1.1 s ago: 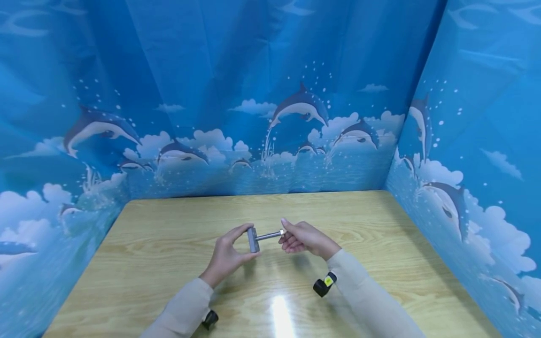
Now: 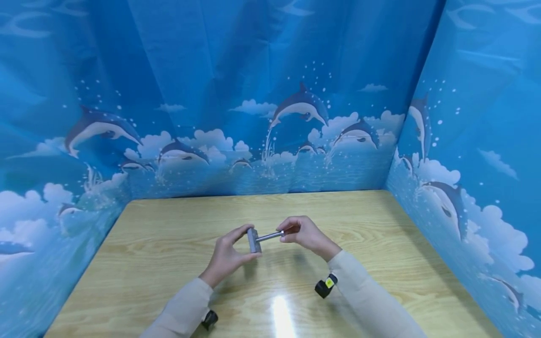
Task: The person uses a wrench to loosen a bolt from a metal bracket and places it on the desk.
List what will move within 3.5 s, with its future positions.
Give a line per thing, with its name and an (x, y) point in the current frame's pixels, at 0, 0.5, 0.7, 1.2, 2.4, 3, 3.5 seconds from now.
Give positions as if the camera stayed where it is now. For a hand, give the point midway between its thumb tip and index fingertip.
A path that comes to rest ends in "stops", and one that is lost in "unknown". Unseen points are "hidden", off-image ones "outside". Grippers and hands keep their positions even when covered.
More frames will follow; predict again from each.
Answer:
long silver bolt: (271, 236) (273, 232) (273, 232) (272, 236) (281, 244) (277, 242) (276, 242)
left hand: (257, 240) (259, 236) (259, 236) (256, 238) (245, 245) stops
right hand: (278, 235) (279, 226) (280, 231) (277, 237) (284, 251) (278, 253) (278, 253)

